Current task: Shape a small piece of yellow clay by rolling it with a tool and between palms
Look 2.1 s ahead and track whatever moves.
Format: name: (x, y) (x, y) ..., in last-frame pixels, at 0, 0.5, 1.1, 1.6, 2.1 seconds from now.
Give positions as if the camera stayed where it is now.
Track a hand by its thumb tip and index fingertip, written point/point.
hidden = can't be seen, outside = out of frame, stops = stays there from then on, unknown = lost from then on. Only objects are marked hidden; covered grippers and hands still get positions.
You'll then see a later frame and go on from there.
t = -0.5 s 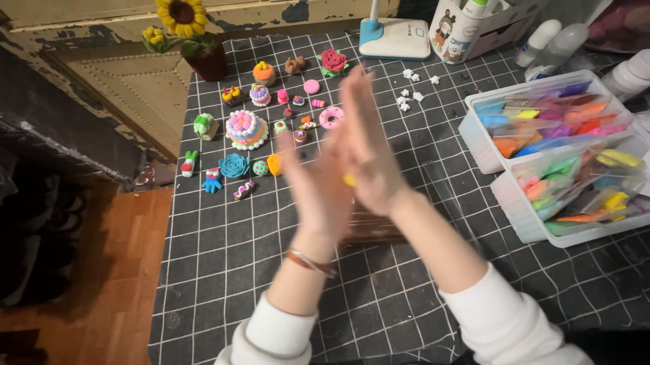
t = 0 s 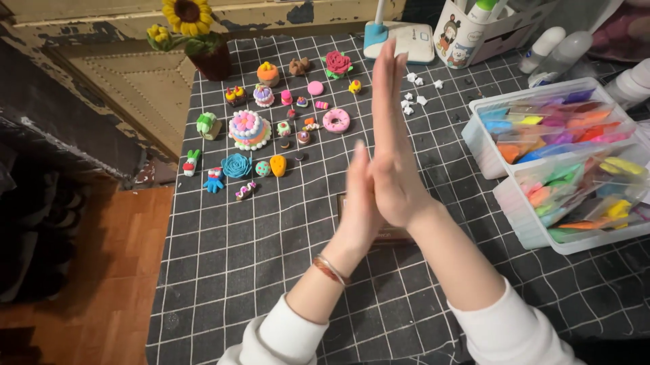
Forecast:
small yellow clay ball: hidden hidden hidden (326, 181) (360, 181)
left hand: (354, 145)/(393, 124) (313, 151)/(313, 118) (258, 137)/(294, 96) (236, 143)/(297, 93) (300, 135)/(352, 112)
right hand: (384, 163)/(379, 62) (334, 242)/(315, 131) (311, 274)/(290, 148) (320, 196)/(329, 111) (371, 146)/(375, 74)

